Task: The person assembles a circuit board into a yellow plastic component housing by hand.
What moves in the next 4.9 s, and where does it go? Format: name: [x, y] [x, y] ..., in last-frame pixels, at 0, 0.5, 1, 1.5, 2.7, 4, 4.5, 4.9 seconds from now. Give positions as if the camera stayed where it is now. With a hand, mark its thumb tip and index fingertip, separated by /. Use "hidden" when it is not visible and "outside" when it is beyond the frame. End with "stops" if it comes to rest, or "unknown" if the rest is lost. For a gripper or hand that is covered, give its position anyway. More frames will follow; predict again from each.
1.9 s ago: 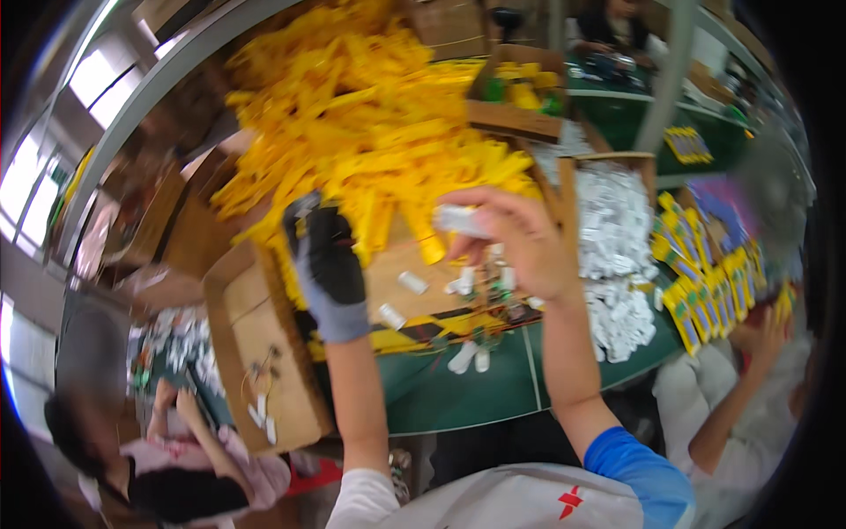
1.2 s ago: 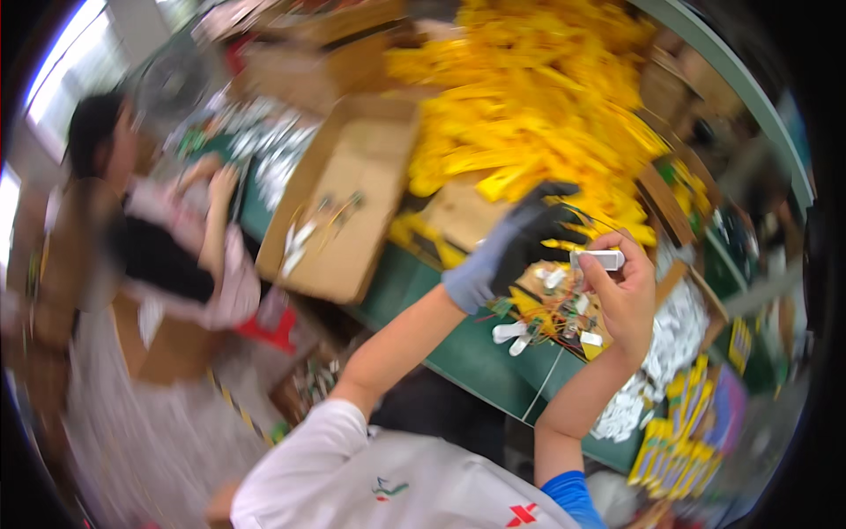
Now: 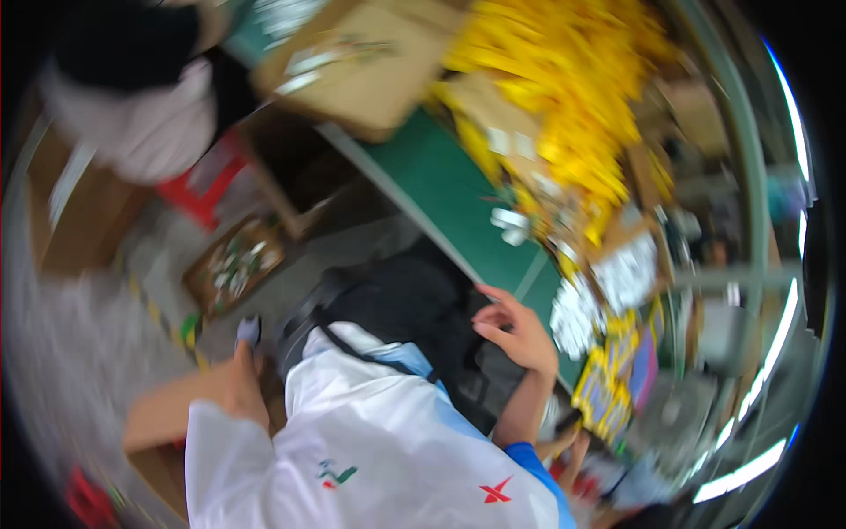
wired green circuit board with white LED module: [571, 250] [571, 250] [560, 259] [616, 302] [544, 268] hidden [511, 308] [515, 305]
yellow plastic housing: [585, 133] [585, 133] [585, 133] [585, 133] [565, 263] [550, 289] [560, 272] [568, 245]
left hand: [273, 308]/[273, 317] [354, 276]/[353, 264] [452, 297]/[470, 294] [493, 265]/[506, 248] [491, 228]/[533, 251] [486, 252]/[501, 263] [500, 227]/[513, 215] [550, 211]/[558, 206]
right hand: [483, 324]/[488, 286] [553, 269]/[565, 257] [560, 268]/[569, 269] [621, 306]/[619, 302] [549, 286]/[545, 282] [551, 284]/[535, 258] [565, 293]/[568, 258] [559, 270]/[560, 255]

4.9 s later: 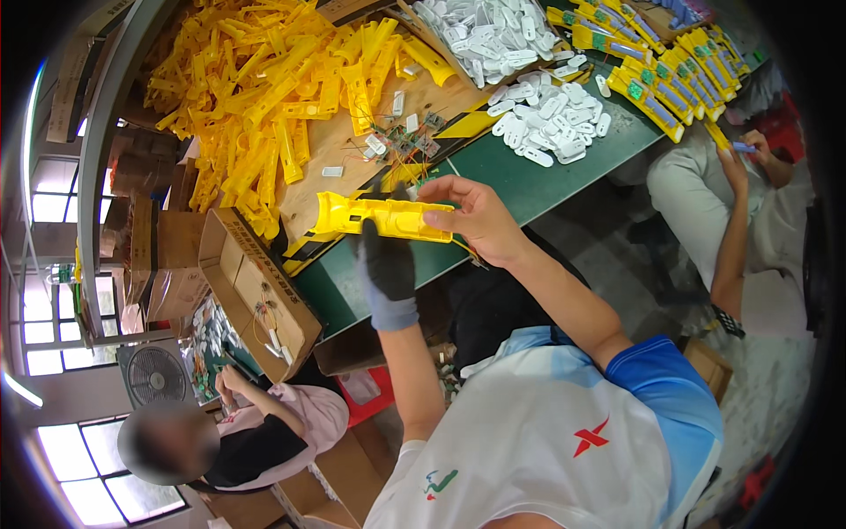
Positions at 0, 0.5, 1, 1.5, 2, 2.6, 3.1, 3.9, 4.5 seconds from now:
wired green circuit board with white LED module: [473, 258] [473, 250] [476, 224] [476, 239] [467, 225] [447, 245] [428, 230] [451, 240] [436, 234]
yellow plastic housing: [383, 218] [311, 205] [289, 205] [300, 196] [272, 230] [392, 276] [393, 262] [409, 254] [441, 248]
left hand: [357, 223]/[366, 191] [295, 195]/[315, 143] [279, 192]/[294, 150] [295, 181]/[311, 149] [302, 209]/[277, 185] [445, 266]/[412, 245] [415, 248]/[412, 238] [449, 265]/[424, 252] [415, 252]/[437, 231]
right hand: [430, 208]/[420, 194] [493, 217]/[442, 174] [484, 249]/[455, 200] [494, 256]/[452, 218] [459, 248]/[461, 233] [435, 221]/[478, 251] [446, 227]/[439, 216] [464, 235]/[460, 226] [451, 229]/[445, 219]

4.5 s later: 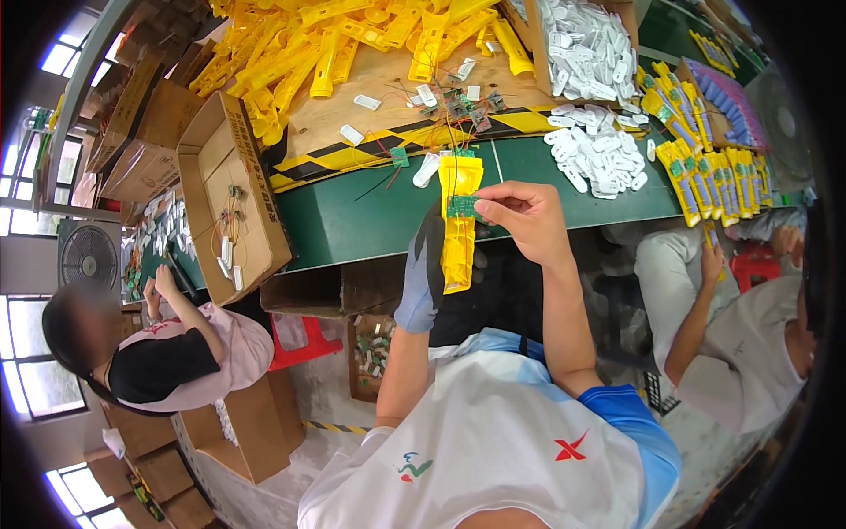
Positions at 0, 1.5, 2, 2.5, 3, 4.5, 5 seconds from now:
wired green circuit board with white LED module: [461, 206] [470, 211] [454, 205] [448, 210] [478, 233] [503, 203] [500, 205]
yellow plastic housing: [459, 222] [466, 227] [456, 223] [451, 227] [479, 245] [502, 220] [500, 224]
left hand: [435, 216]/[456, 204] [445, 221]/[461, 206] [439, 215]/[449, 211] [433, 216]/[443, 213] [485, 229]/[485, 224] [493, 220]/[482, 197] [493, 210]/[476, 182]
right hand: [479, 208]/[476, 196] [485, 210]/[484, 204] [469, 207]/[474, 219] [464, 210]/[471, 222] [517, 231]/[519, 233] [540, 210]/[533, 199] [513, 219]/[519, 219]

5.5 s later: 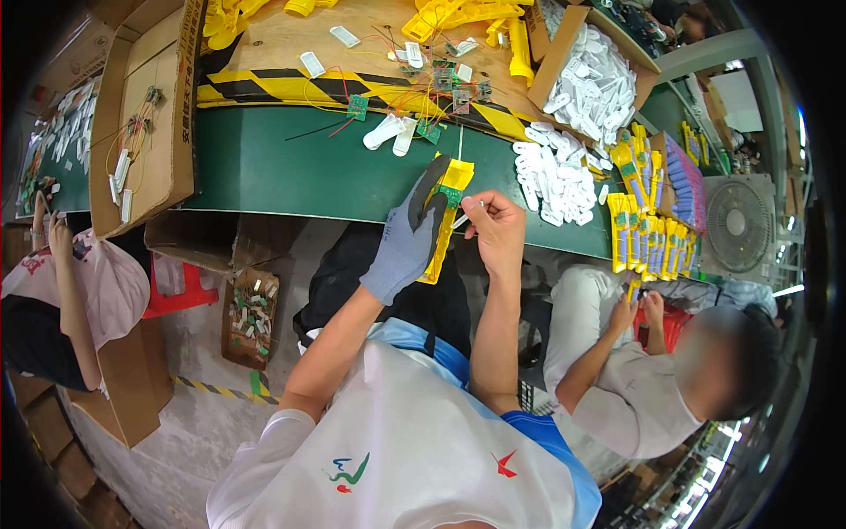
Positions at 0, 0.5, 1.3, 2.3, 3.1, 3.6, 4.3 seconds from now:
wired green circuit board with white LED module: [449, 197] [449, 196] [457, 189] [456, 186] [619, 222] [634, 221] [634, 221]
yellow plastic housing: [443, 218] [441, 214] [453, 204] [453, 198] [617, 235] [633, 235] [633, 235]
small white plastic cover: [461, 220] [457, 199] [467, 194] [465, 193] hidden hidden hidden
yellow plastic housing: [430, 19] [430, 19] [430, 19] [430, 19] [430, 19] [419, 2] [319, 143]
wired green circuit board with white LED module: [464, 74] [464, 74] [464, 74] [464, 74] [464, 74] [464, 74] [467, 48]
left hand: [440, 207]/[441, 172] [436, 208]/[438, 176] [456, 196]/[452, 179] [452, 193]/[450, 168] [396, 95]/[389, 67] [427, 19]/outside [316, 161]/[315, 140]
right hand: [463, 199]/[465, 207] [444, 211]/[459, 187] [462, 210]/[472, 185] [468, 219]/[477, 182] [631, 222]/[647, 217] [562, 214]/[574, 202] [458, 58]/[469, 41]

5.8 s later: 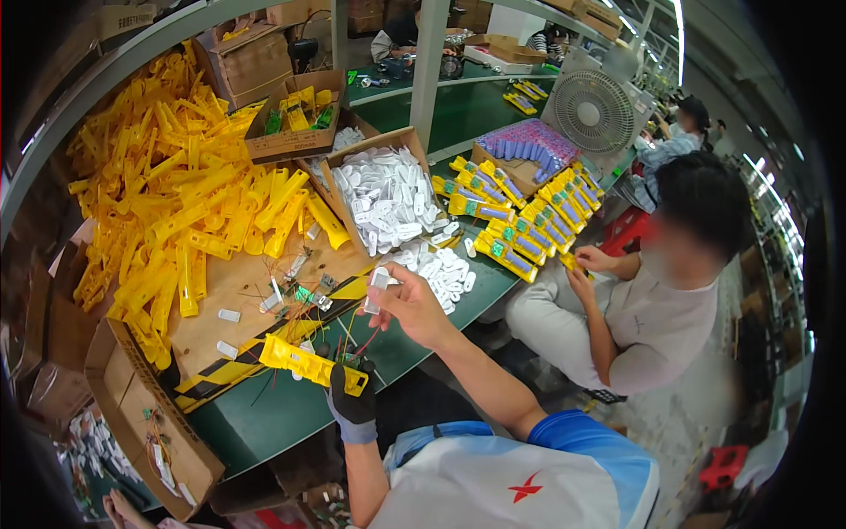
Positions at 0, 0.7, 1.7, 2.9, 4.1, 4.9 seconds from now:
yellow plastic housing: [312, 366] [318, 377] [305, 400] [286, 396] [266, 400] [273, 382]
wired green circuit board with white LED module: [365, 324] [347, 341] [350, 353] hidden [327, 399] [328, 394]
left hand: [338, 368]/[323, 350] [345, 373]/[336, 350] [323, 399]/[316, 375] [331, 392]/[298, 382] [282, 387]/[257, 368] [315, 382]/[294, 358]
right hand: [371, 290]/[368, 284] [357, 306]/[353, 296] [369, 299]/[369, 293] [372, 393]/[363, 382] [331, 403]/[326, 394] [340, 392]/[337, 385]

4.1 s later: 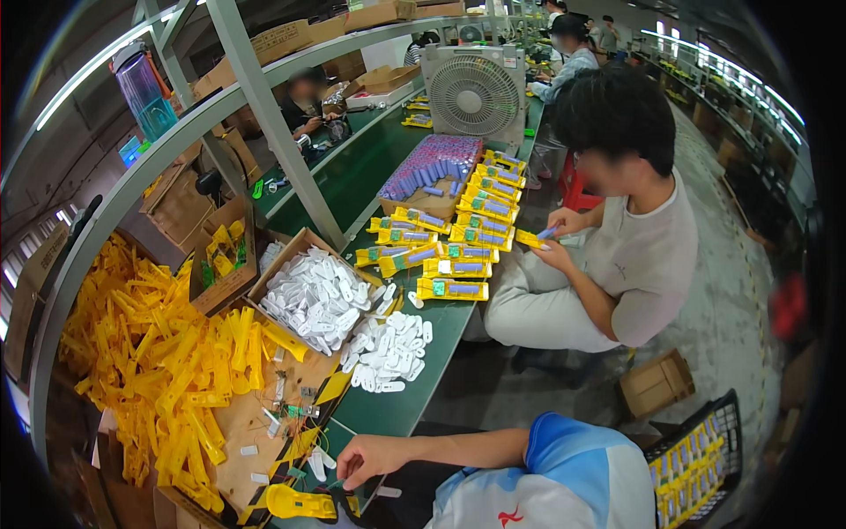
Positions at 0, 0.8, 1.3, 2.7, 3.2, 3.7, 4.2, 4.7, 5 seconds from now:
yellow plastic housing: [309, 504] [313, 486] [316, 463] [340, 465] [320, 511] [336, 482] [324, 476] [364, 463] [363, 463]
wired green circuit board with white LED module: [349, 487] [347, 483] [389, 508] [339, 430] [339, 433] [340, 440] [400, 495] [347, 457] [348, 454]
left hand: [317, 489]/[292, 480] [347, 473]/[324, 459] [335, 464]/[326, 445] [349, 462]/[314, 459] [321, 500]/[301, 496] [363, 481]/[329, 474] [298, 467]/[317, 458] [337, 464]/[351, 450] [336, 464]/[351, 450]
right hand: [351, 490]/[346, 483] [353, 478]/[351, 473] [390, 500]/[385, 496] [346, 427]/[344, 423] [347, 429]/[346, 426] [351, 435]/[351, 432] [398, 487]/[393, 483] [349, 450]/[351, 449] [351, 448]/[352, 446]

